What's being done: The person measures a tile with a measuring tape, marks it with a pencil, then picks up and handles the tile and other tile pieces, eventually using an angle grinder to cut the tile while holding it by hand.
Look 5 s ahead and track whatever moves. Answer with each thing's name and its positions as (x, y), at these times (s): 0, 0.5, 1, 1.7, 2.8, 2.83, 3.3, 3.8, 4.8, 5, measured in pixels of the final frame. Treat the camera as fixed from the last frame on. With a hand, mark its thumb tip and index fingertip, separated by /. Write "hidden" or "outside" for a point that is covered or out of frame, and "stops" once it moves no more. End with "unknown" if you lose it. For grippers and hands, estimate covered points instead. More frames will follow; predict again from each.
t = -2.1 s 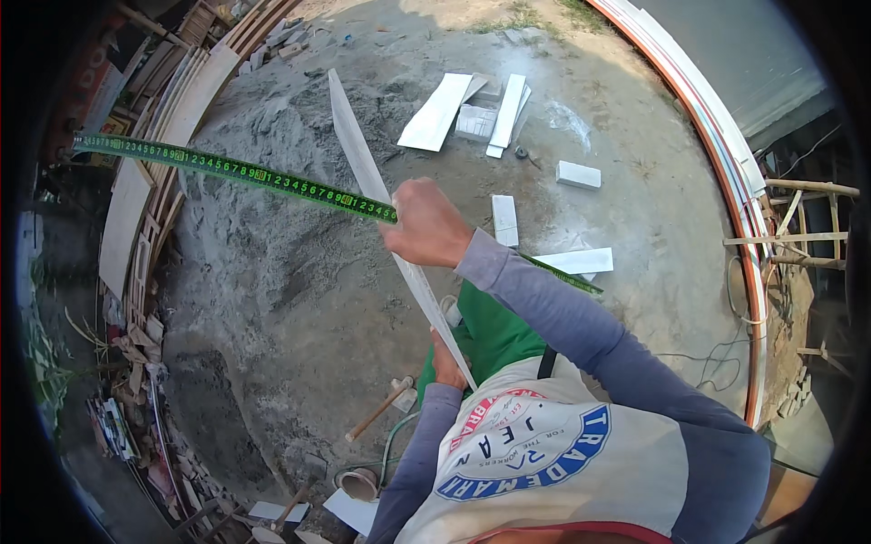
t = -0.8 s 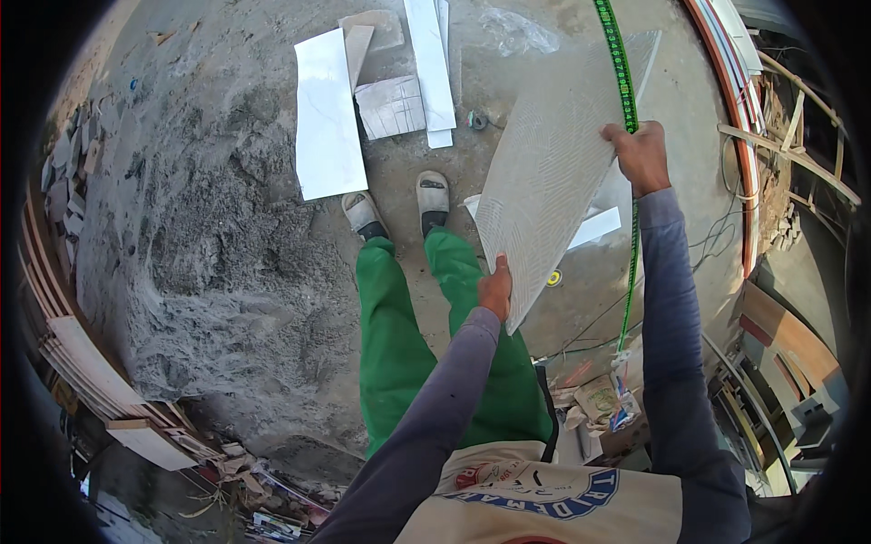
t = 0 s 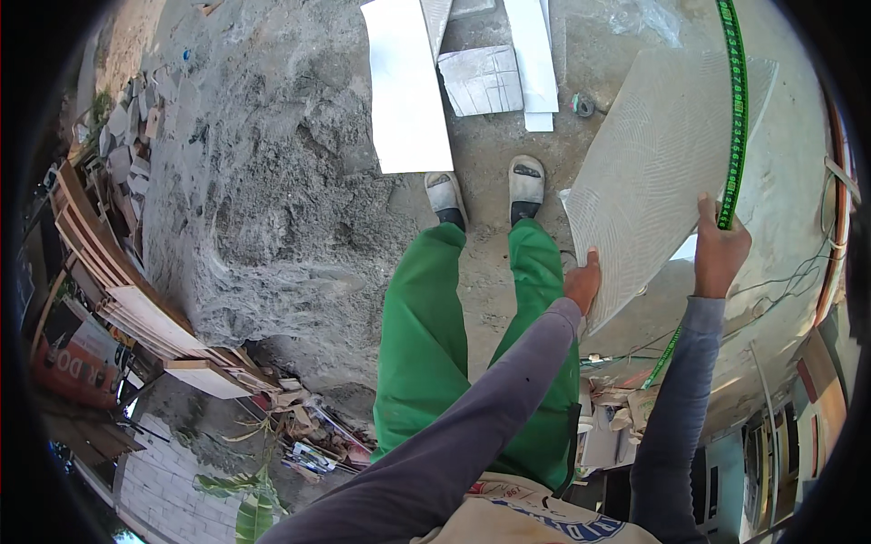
large white marble-pattern tile: (657, 170) (660, 185) (661, 198) (663, 175) (658, 171) (663, 169) (660, 192) (661, 183) (687, 185) (691, 193)
green measuring tape strip: (727, 215) (752, 266) (772, 287) (757, 239) (736, 252) (735, 254) (763, 288) (761, 253) (745, 294) (747, 305)
wide broken white tile piece: (407, 84) (407, 84) (409, 104) (317, 137) (263, 152) stops
narrow tile strip with ribbed beige back: (435, 20) (435, 20) (435, 20) (435, 20) (435, 20) (418, 67) (430, 90) (304, 133) (264, 117) (264, 117)
bunch of long white tile strips: (533, 52) (533, 52) (533, 52) (533, 52) (533, 52) (533, 52) (533, 52) (533, 52) (541, 33) (531, 33)
left hand: (593, 249)/(579, 270) (415, 130)/(398, 130) (386, 112)/(384, 122) (306, 159)/(317, 169) (396, 128)/(381, 118) (408, 123)/(393, 112) (428, 94)/(419, 101) (299, 127)/(300, 137) (548, 53)/(527, 46) (533, 30)/(506, 27)
right hand: (707, 192)/(705, 221) (732, 241)/(741, 251) (754, 266)/(765, 276) (727, 220)/(749, 236) (718, 221)/(717, 237) (720, 225)/(719, 236) (743, 264)/(747, 264) (736, 241)/(747, 258) (730, 262)/(729, 263) (733, 274)/(730, 273)

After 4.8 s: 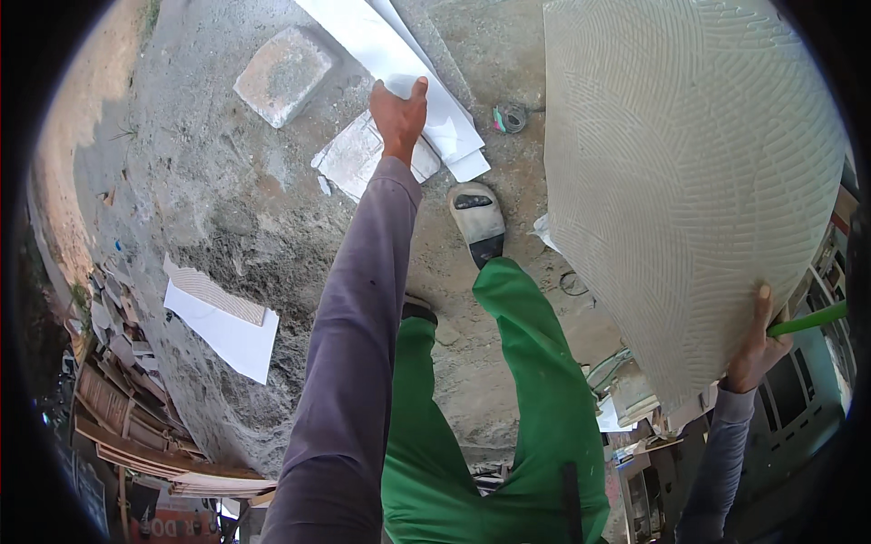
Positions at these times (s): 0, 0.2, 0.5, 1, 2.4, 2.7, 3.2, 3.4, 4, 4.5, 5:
large white marble-pattern tile: (680, 184) (687, 182) (690, 187) (688, 191) (645, 181) (667, 159) (625, 194) (612, 241) (607, 363) (486, 171) (459, 234)
green measuring tape strip: (789, 325) (792, 326) (787, 337) (790, 339) (801, 249) (822, 226) (744, 274) (725, 297) (670, 340) (625, 359) (601, 305)
bunch of long white tile strips: (395, 65) (399, 63) (400, 60) (433, 61) (241, 321) (218, 299) (211, 279) stops
left hand: (421, 84)/(394, 88) (391, 60)/(360, 76) (403, 54)/(376, 68) (421, 44)/(382, 61) (240, 301)/(243, 308) (209, 301)/(210, 306) (397, 387)/(393, 381) (441, 393)/(429, 375) (526, 389)/(480, 335) (345, 288)/(365, 285) (341, 268)/(356, 281)
right hand: (766, 288)/(763, 276) (770, 289)/(765, 278) (766, 298)/(763, 286) (766, 300)/(763, 283) (767, 243)/(779, 227) (782, 222)/(791, 208) (701, 246)/(722, 255) (692, 264)/(693, 285) (659, 323)/(626, 340) (620, 354)/(612, 372) (590, 301)/(582, 324)

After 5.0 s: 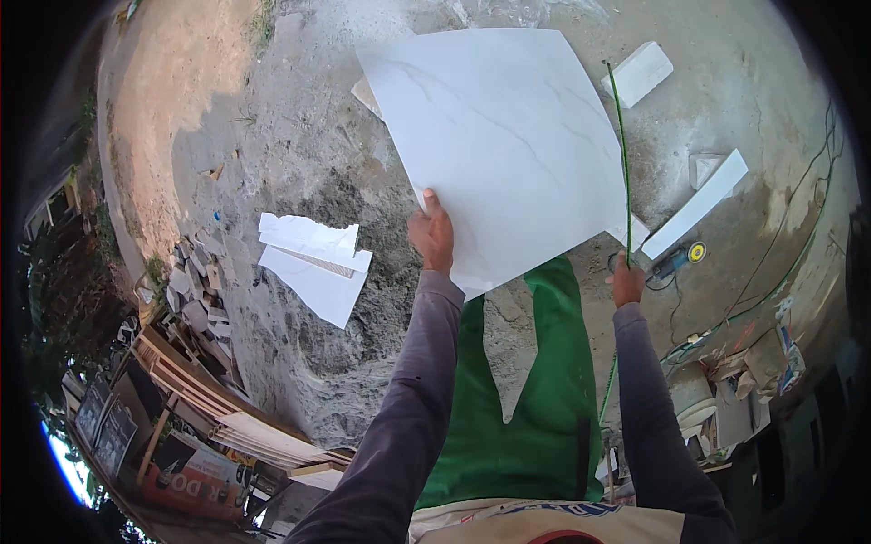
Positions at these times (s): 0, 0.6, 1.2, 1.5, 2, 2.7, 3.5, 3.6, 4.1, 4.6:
large white marble-pattern tile: (497, 150) (508, 157) (440, 164) (419, 145) (427, 141) (422, 115) stops
green measuring tape strip: (629, 256) (583, 256) (539, 190) (512, 174) (503, 159) (538, 167) (619, 319) (635, 330) (630, 362) (586, 439)
left hand: (431, 189)/(438, 209) (428, 187)/(441, 204) (373, 236)/(385, 235) (350, 197)/(363, 198) (371, 191)/(383, 198) (398, 243)/(402, 250) (427, 346)/(404, 335) (423, 347)/(402, 335) (431, 358)/(423, 340) (362, 341)/(362, 331)
right hand: (619, 250)/(616, 275) (635, 186)/(632, 194) (548, 178)/(554, 187) (494, 137)/(503, 146) (490, 168)/(495, 172) (522, 166)/(529, 181) (595, 311)/(602, 312) (613, 317)/(618, 318) (622, 361)/(626, 352) (582, 428)/(584, 421)

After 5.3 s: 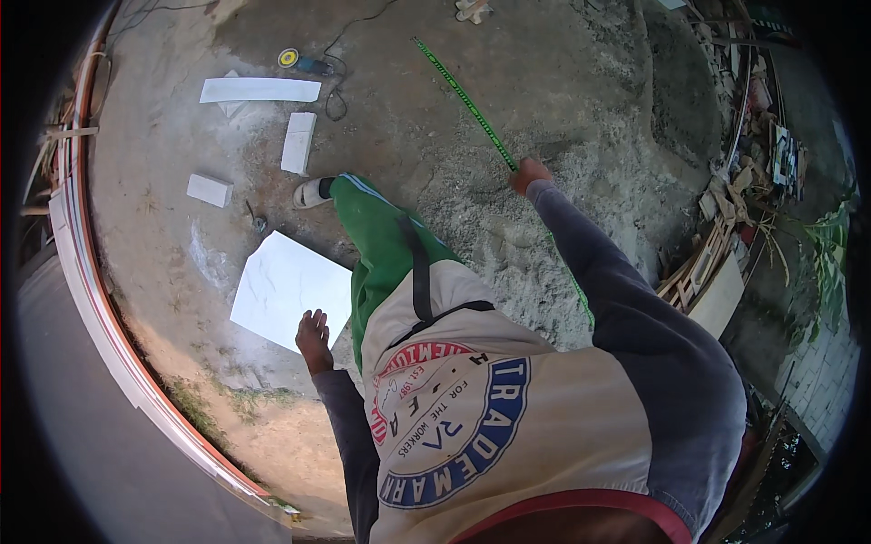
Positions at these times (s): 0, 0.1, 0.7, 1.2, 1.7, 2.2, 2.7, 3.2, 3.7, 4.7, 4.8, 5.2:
green measuring tape strip: (514, 167) (540, 189) (482, 190) (450, 226) (419, 262) stops
blue angle grinder with yellow disc: (306, 64) (306, 64) (306, 64) (306, 64) (306, 64) (306, 64) (306, 64) (306, 64) (316, 50) (288, 227) (292, 230) (280, 223)
left hand: (308, 317)/(310, 309) (331, 308)/(334, 303) (343, 315)/(347, 308) (390, 285)/(384, 283) (442, 285)/(445, 277) (250, 300)/(253, 289) (256, 320)/(250, 319) (277, 243)/(278, 245) (292, 253)/(292, 258) (281, 217)/(280, 213) (286, 221)/(283, 217) (277, 213)/(282, 212)
right hand: (513, 175)/(524, 169) (538, 196)/(549, 192) (473, 214)/(478, 212) (417, 168)/(401, 164) (426, 145)/(422, 141) (228, 234)/(233, 233) (212, 251)/(211, 258) (280, 72)/(284, 61) (324, 62)/(330, 56) (300, 207)/(282, 208) (306, 208)/(297, 214) (300, 210)/(289, 201)

